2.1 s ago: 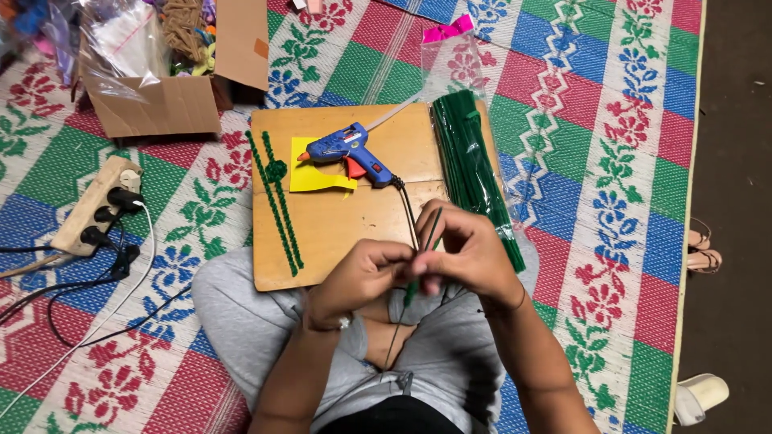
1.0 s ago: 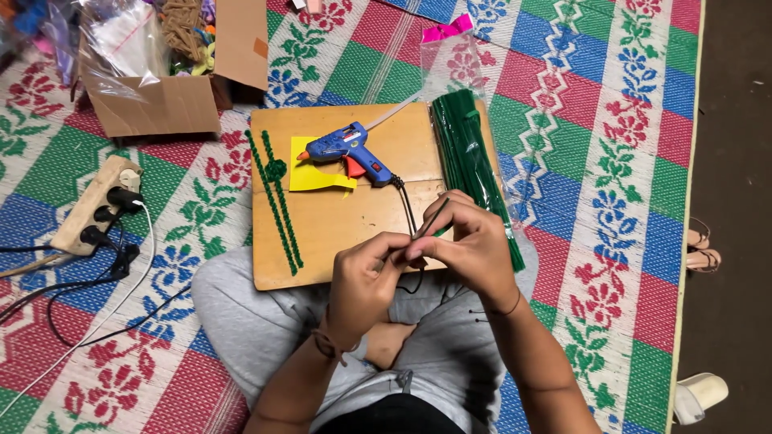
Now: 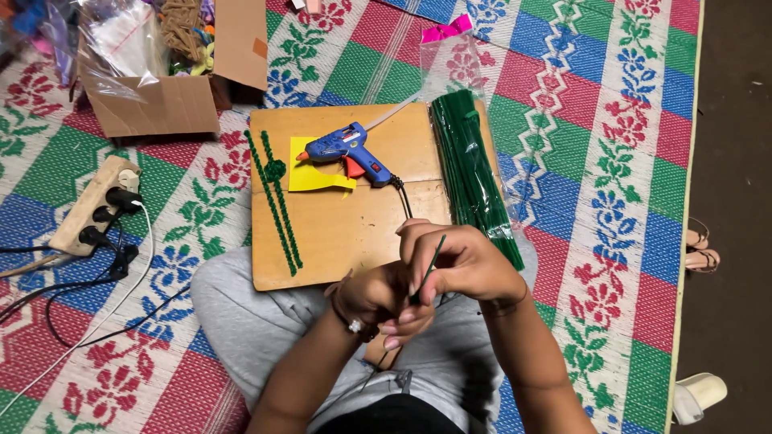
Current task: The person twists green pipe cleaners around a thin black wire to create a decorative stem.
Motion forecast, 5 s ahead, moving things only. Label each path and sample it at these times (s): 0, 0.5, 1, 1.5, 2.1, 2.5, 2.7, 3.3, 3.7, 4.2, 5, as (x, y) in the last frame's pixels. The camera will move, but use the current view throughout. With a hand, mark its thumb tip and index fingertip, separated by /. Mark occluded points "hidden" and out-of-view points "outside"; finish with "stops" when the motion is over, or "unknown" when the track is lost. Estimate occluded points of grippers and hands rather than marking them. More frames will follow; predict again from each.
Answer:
green pipe cleaner: (414, 297) (440, 221) (440, 225) (410, 291) (409, 274) (436, 240) (439, 240) (406, 306) (410, 268) (441, 239) (414, 289)
thin dark wire: (411, 301) (413, 233) (410, 227) (408, 296) (405, 286) (402, 241) (403, 244) (408, 301) (407, 262) (406, 240) (411, 297)
left hand: (410, 306)/(427, 300) (417, 246)/(413, 229) (413, 233)/(411, 234) (418, 257)/(417, 261) (417, 260)/(418, 241) (403, 244)/(403, 247) (404, 244)/(407, 253) (416, 278)/(417, 293) (419, 260)/(419, 242) (405, 235)/(404, 239) (425, 268)/(430, 280)
right hand: (418, 299)/(420, 289) (407, 228)/(423, 225) (400, 224)/(420, 227) (410, 254)/(425, 249) (405, 247)/(421, 242) (387, 245)/(409, 242) (394, 249)/(413, 246) (408, 286)/(424, 275) (405, 252)/(424, 248) (395, 238)/(417, 239) (417, 268)/(428, 255)

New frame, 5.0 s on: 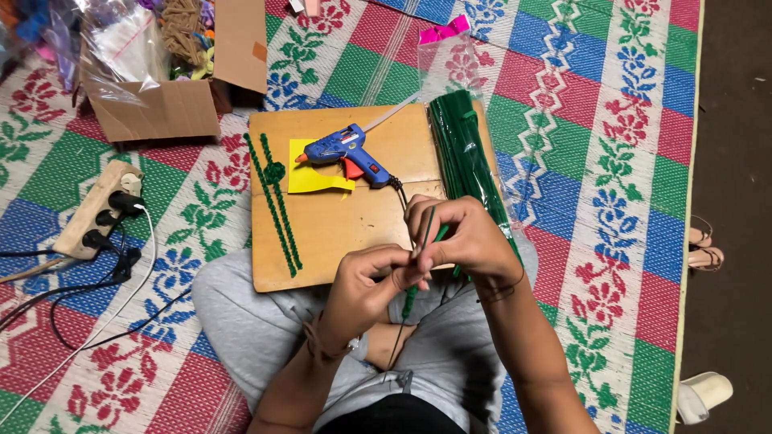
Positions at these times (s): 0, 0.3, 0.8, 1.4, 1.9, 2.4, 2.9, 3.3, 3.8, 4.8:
green pipe cleaner: (413, 291) (412, 292) (402, 284) (408, 291) (413, 301) (437, 241) (425, 243) (387, 308) (420, 238) (403, 290)
thin dark wire: (410, 298) (409, 302) (398, 299) (406, 300) (412, 301) (406, 252) (401, 256) (386, 315) (396, 246) (402, 299)
left hand: (424, 269)/(428, 281) (419, 271)/(425, 280) (416, 257)/(409, 252) (418, 263)/(426, 268) (421, 268)/(421, 276) (411, 271)/(404, 238) (414, 260)/(412, 262) (394, 289)/(394, 284) (395, 245)/(395, 239) (411, 267)/(414, 270)
right hand: (415, 269)/(426, 256) (415, 275)/(426, 261) (396, 253)/(419, 248) (407, 260)/(424, 251) (430, 261)/(422, 260) (396, 251)/(417, 251) (394, 261)/(405, 253) (394, 290)/(398, 277) (374, 242)/(403, 243) (403, 246)/(410, 251)

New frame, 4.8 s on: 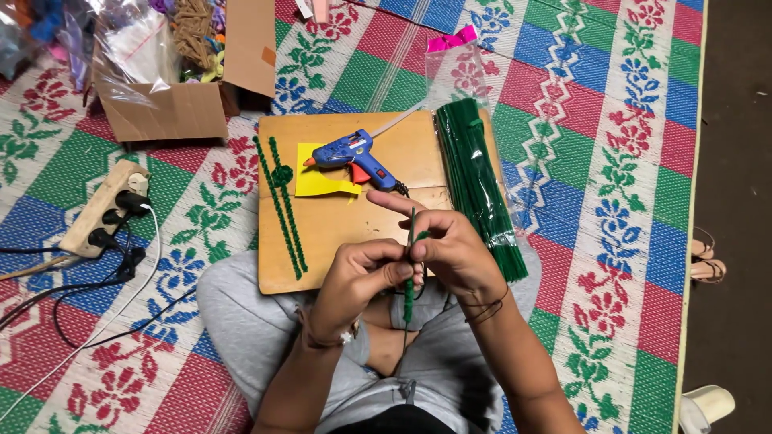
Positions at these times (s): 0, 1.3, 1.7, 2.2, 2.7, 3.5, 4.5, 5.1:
green pipe cleaner: (410, 293) (405, 280) (407, 289) (404, 251) (410, 281) (416, 313) (402, 294) (441, 227)
thin dark wire: (409, 301) (405, 292) (408, 303) (404, 251) (409, 291) (413, 324) (399, 305) (419, 248)
left hand: (418, 270)/(421, 274) (415, 251)/(415, 248) (417, 258)/(423, 263) (417, 236)/(408, 237) (415, 252)/(426, 265) (422, 320)/(418, 332) (418, 267)/(424, 275) (421, 256)/(422, 248)
right hand: (411, 249)/(418, 254) (406, 234)/(403, 239) (414, 248)/(412, 251) (396, 238)/(410, 237) (408, 245)/(419, 241) (430, 307)/(424, 300) (412, 265)/(414, 263) (475, 192)/(470, 190)

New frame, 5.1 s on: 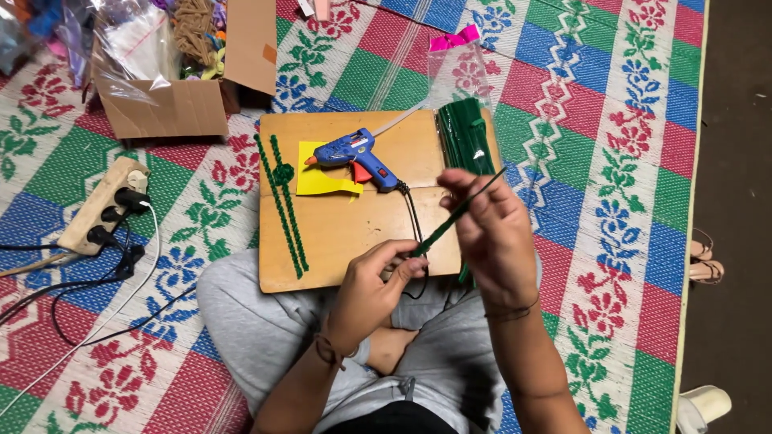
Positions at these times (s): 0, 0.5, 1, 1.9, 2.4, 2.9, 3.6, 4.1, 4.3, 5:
green pipe cleaner: (442, 228) (457, 197) (477, 184) (508, 169) (551, 153) (634, 158) (427, 236) (432, 188) (438, 185) (425, 205)
thin dark wire: (420, 250) (424, 253) (439, 245) (455, 236) (488, 220) (572, 195) (429, 256) (431, 202) stops
left hand: (421, 257)/(422, 250) (424, 255)/(429, 255) (429, 254)/(439, 259) (427, 266)/(439, 269) (424, 284)/(434, 284) (417, 281)/(429, 282) (375, 206)/(371, 187) (400, 231)/(392, 203) (398, 234)/(395, 212) (387, 222)/(393, 224)
right hand: (476, 194)/(471, 191) (484, 186)/(447, 172) (496, 182)/(467, 173) (530, 164)/(508, 150) (570, 152)/(556, 129) (670, 160)/(651, 125) (413, 242)/(410, 238) (431, 196)/(438, 202) (426, 188)/(432, 187) (446, 188)/(441, 171)

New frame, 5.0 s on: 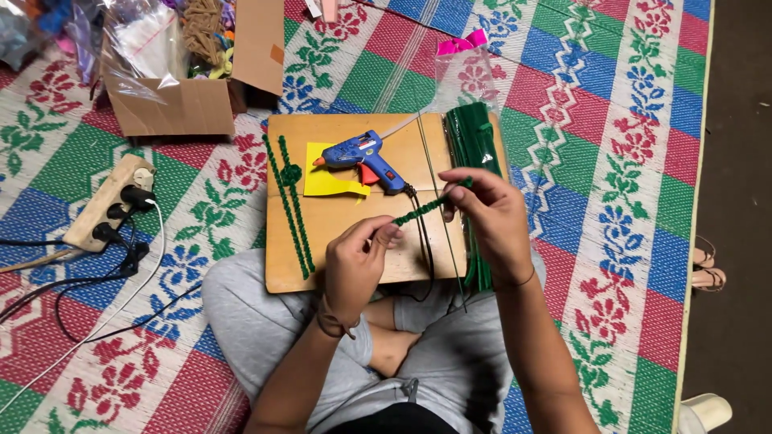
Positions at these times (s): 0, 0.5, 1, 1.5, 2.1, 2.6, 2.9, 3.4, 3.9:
green pipe cleaner: (429, 206) (434, 214) (451, 199) (455, 199) (448, 204) (378, 203) (317, 216) (313, 220) (300, 208)
left hand: (391, 223)/(397, 225) (396, 239)/(402, 251) (371, 253)/(381, 270) (373, 275)/(377, 276) (370, 286)/(375, 289) (360, 297)/(359, 291) (330, 298)/(338, 296) (321, 300)/(333, 303) (336, 307)/(348, 311)
right hand: (451, 190)/(446, 173) (470, 175)/(468, 180) (535, 118)/(522, 144) (544, 111)/(528, 127) (525, 115)/(515, 136) (389, 106)/(399, 117) (282, 136)/(314, 135) (270, 139)/(306, 127) (359, 95)/(340, 85)

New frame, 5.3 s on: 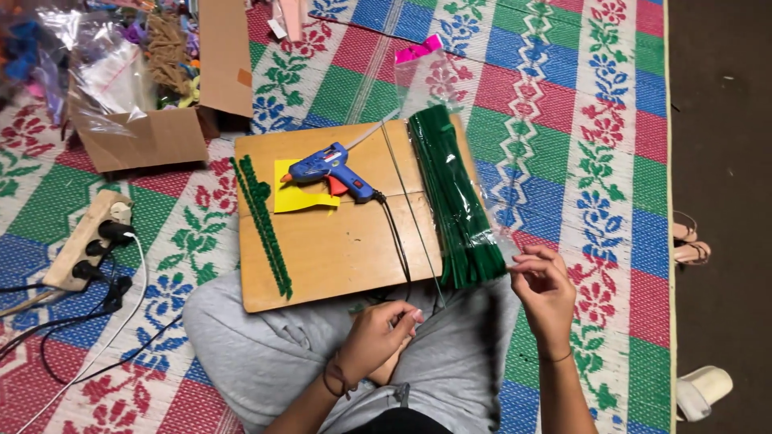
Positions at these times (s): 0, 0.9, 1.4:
left hand: (417, 317)/(420, 320) (432, 310)/(434, 315) (455, 296)/(456, 299)
right hand: (510, 275)/(515, 272) (513, 288)/(517, 285) (518, 286)/(522, 290)

